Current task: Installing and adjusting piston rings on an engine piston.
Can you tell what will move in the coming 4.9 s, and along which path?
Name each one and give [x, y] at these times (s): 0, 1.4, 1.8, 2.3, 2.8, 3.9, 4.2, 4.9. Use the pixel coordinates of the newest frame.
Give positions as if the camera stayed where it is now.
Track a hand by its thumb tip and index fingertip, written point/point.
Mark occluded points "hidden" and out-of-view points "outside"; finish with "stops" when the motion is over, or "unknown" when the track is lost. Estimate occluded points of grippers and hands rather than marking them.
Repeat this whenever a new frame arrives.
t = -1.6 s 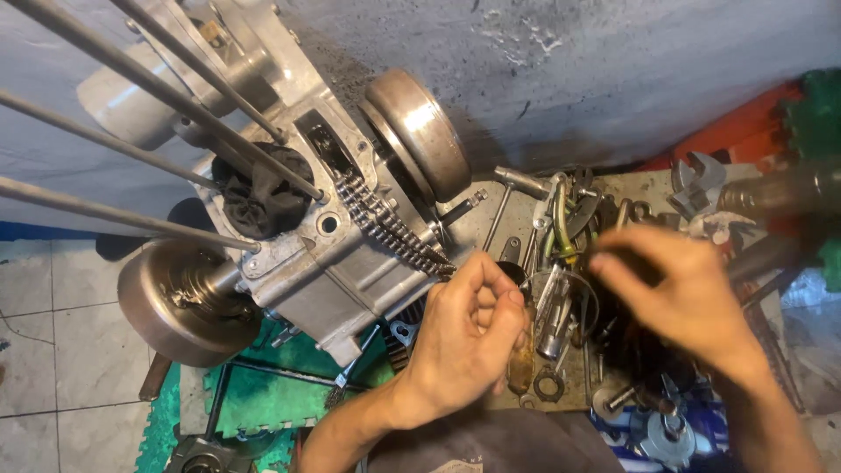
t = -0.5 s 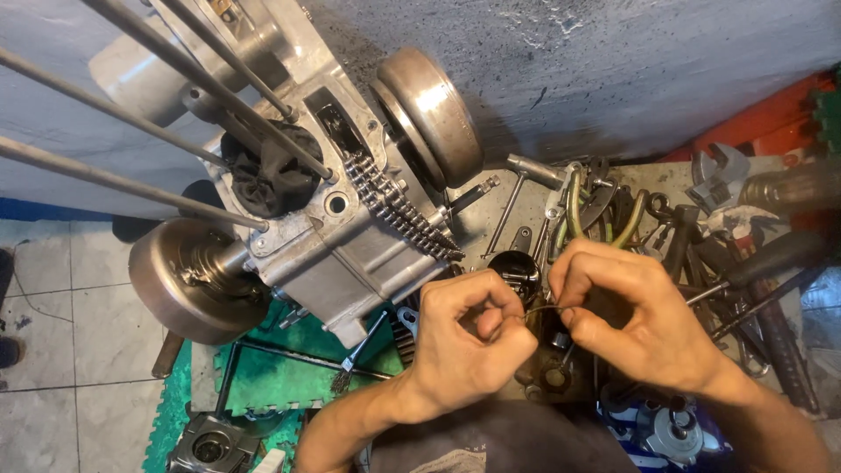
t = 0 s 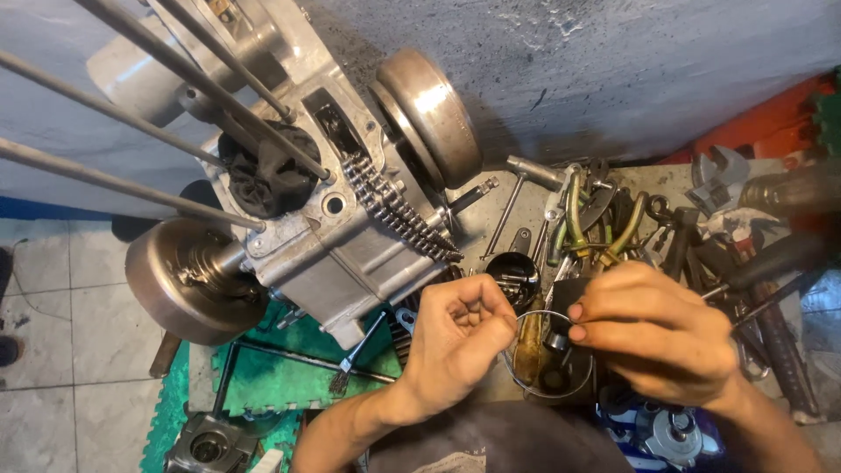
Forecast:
silver engine piston: hidden [521, 319] [521, 311] [518, 302] [529, 299] [545, 311] [540, 319] [524, 303]
thin silver-edged piston ring: [549, 353] [561, 339] [550, 324] [551, 326] [556, 329] [568, 322] [563, 325] [543, 302]
left hand: [510, 320]/[507, 330] [542, 361]/[510, 278] [555, 343]/[504, 276] [553, 342]/[517, 284] [561, 330]/[505, 272] [549, 350]/[550, 278] [541, 356]/[547, 285] [517, 342]/[514, 252]
right hand: [594, 344]/[596, 320] [599, 322]/[588, 303] [576, 311]/[569, 280] [580, 296]/[576, 257] [588, 314]/[588, 275] [604, 333]/[590, 293] [593, 322]/[589, 290] [571, 353]/[569, 349]

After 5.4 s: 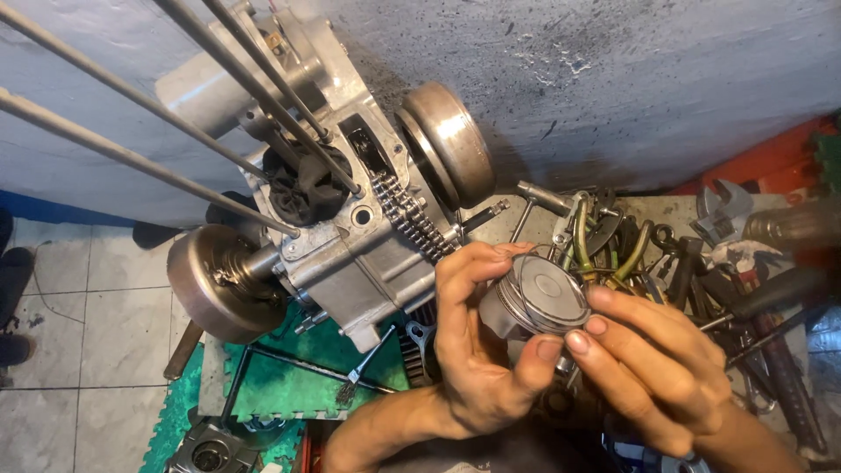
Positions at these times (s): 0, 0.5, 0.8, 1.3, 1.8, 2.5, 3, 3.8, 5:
silver engine piston: [534, 300] [536, 305] [537, 310] [536, 315] [539, 317] [533, 320] [534, 317] [548, 325] [518, 322]
thin silver-edged piston ring: [549, 285] [550, 288] [548, 296] [548, 304] [547, 304] [540, 313] [544, 311] [561, 318] [536, 316]
left hand: [554, 338]/[504, 266] [570, 356]/[502, 273] [574, 371]/[502, 284] [570, 374]/[501, 297] [564, 372]/[498, 290] [521, 351]/[494, 282] [526, 350]/[500, 271] [568, 377]/[511, 300] [525, 362]/[492, 281]
right hand: [570, 343]/[572, 335] [577, 344]/[575, 328] [561, 362]/[573, 328] [581, 372]/[596, 329] [597, 346]/[608, 312] [577, 359]/[605, 335] [578, 346]/[586, 303] [588, 346]/[622, 339] [549, 357]/[544, 253]

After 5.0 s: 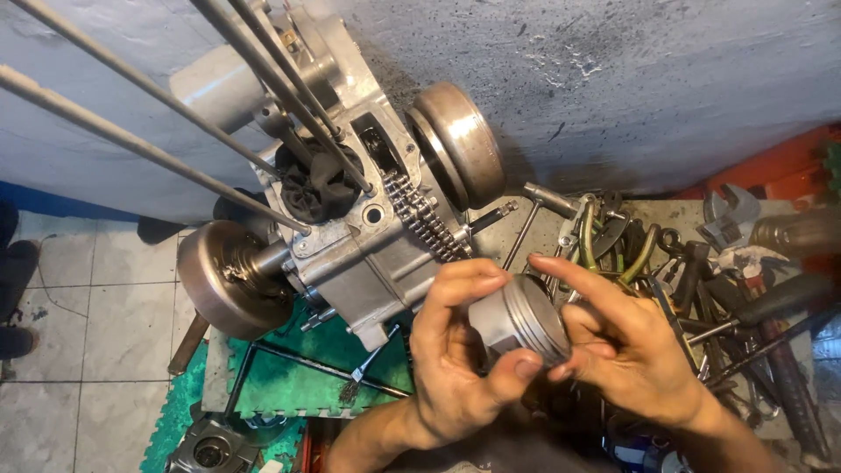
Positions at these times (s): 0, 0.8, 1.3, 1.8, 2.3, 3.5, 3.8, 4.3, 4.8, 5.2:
silver engine piston: [520, 323] [538, 331] [541, 336] [539, 332] [552, 327] [559, 326] [552, 325] [531, 283] stops
thin silver-edged piston ring: [539, 318] [557, 334] [560, 339] [558, 332] [570, 326] [575, 324] [567, 325] hidden hidden hidden
thin dark piston ring: hidden [597, 346] [599, 352] [600, 348] [610, 347] [615, 327] [613, 328] [600, 314] [589, 300] [582, 300]
left hand: [528, 363]/[496, 283] [530, 370]/[532, 278] [536, 387]/[531, 275] [540, 387]/[525, 286] [520, 373]/[536, 280] [540, 368]/[552, 267] [542, 366]/[554, 272] [523, 321]/[520, 237] stops
right hand: [551, 359]/[546, 255] [559, 385]/[570, 274] [557, 396]/[575, 282] [559, 392]/[569, 272] [571, 386]/[580, 262] [566, 377]/[571, 270] [554, 380]/[572, 272] [670, 345]/[658, 309] [601, 299]/[612, 280] [613, 284]/[613, 256]

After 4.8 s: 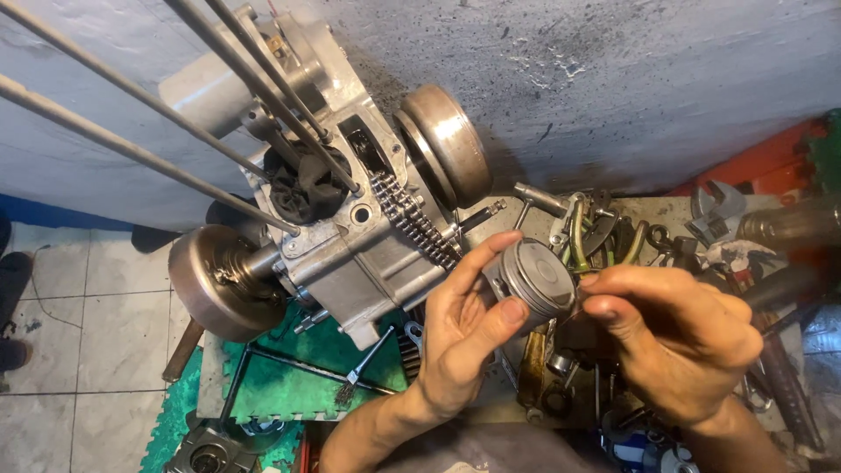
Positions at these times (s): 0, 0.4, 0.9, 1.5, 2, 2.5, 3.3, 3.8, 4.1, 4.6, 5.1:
silver engine piston: [531, 281] [527, 277] [535, 281] [543, 288] [542, 287] [543, 290] [554, 299] [563, 321] [564, 322] [562, 316] [559, 304]
thin dark piston ring: [581, 296] [574, 295] [566, 311] [580, 331] [571, 315] [569, 317] [581, 323] [590, 329] [594, 334] [611, 321] [617, 314]
left hand: [516, 308]/[516, 234] [518, 313]/[512, 231] [524, 317]/[520, 234] [548, 331]/[509, 240] [527, 322]/[500, 270] [516, 323]/[505, 263] [544, 332]/[535, 272] [551, 347]/[554, 276] [555, 362]/[559, 269] [532, 354]/[554, 260] [536, 341]/[549, 253]
right hand: [593, 294]/[603, 276] [604, 279]/[604, 252] [611, 311]/[616, 295] [599, 289]/[608, 269] [599, 313]/[624, 296] [598, 310]/[617, 289] [600, 299]/[605, 278] [594, 301]/[602, 270] [598, 319]/[608, 291] [630, 288]/[639, 267] [629, 263]/[632, 249]

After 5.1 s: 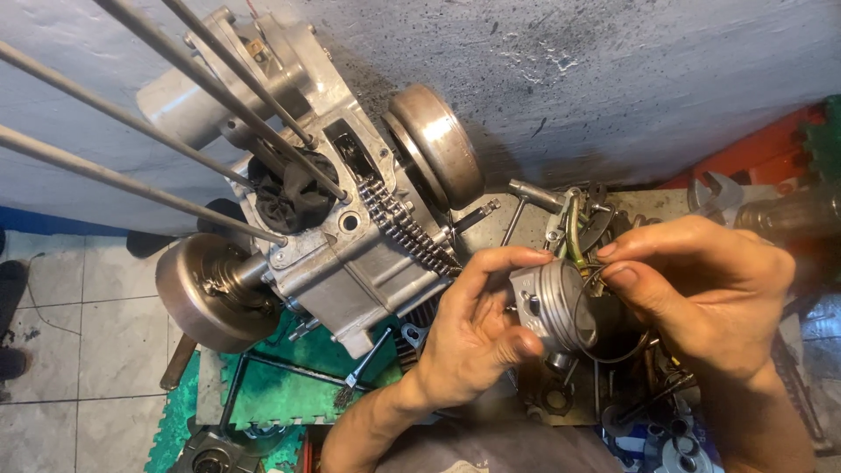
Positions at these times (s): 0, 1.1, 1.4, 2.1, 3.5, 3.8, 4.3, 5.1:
silver engine piston: [552, 306] [547, 331] [551, 341] [526, 342] [551, 325] [530, 306] [520, 292] [511, 288]
thin dark piston ring: [612, 313] [585, 333] [589, 344] [536, 351] [540, 335] [528, 316] [522, 304] [506, 307]
left hand: [529, 345]/[541, 253] [574, 390]/[517, 356] [577, 394]/[544, 366] [493, 387]/[460, 291] [572, 387]/[503, 279] [556, 348]/[490, 275] [551, 324]/[499, 279] [542, 308]/[458, 271]
right hand: [623, 261]/[626, 246] [597, 313]/[601, 282] [595, 329]/[600, 297] [677, 315]/[654, 311] [610, 342]/[550, 273] [588, 310]/[543, 253] [574, 297]/[574, 253] [562, 321]/[572, 286]

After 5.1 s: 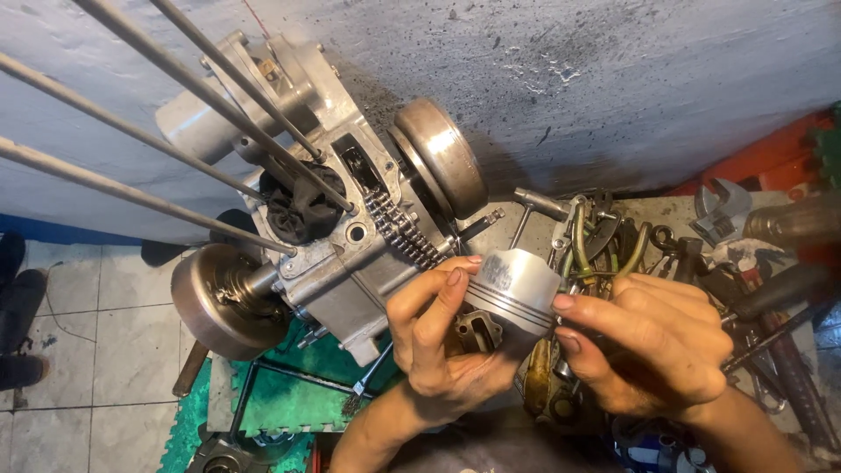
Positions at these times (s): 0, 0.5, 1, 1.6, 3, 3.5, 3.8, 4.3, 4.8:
silver engine piston: [513, 292] [513, 288] [515, 295] [526, 328] [548, 345] stops
thin dark piston ring: [507, 310] [505, 306] [501, 308] [504, 337] [521, 345] [518, 346] stops
left hand: [543, 311]/[459, 275] [545, 318]/[462, 268] [543, 348]/[477, 259] [533, 374]/[494, 289] [536, 402]/[516, 289] [532, 401]/[514, 297] [526, 396]/[515, 302] [522, 390]/[515, 307] [524, 407]/[512, 296]
right hand: [562, 324]/[572, 290] [558, 324]/[557, 307] [597, 336]/[590, 304] [584, 351]/[582, 288] [558, 334]/[557, 318] [555, 336]/[555, 319] [553, 338]/[553, 322] [555, 341]/[555, 322] [556, 345]/[554, 329]

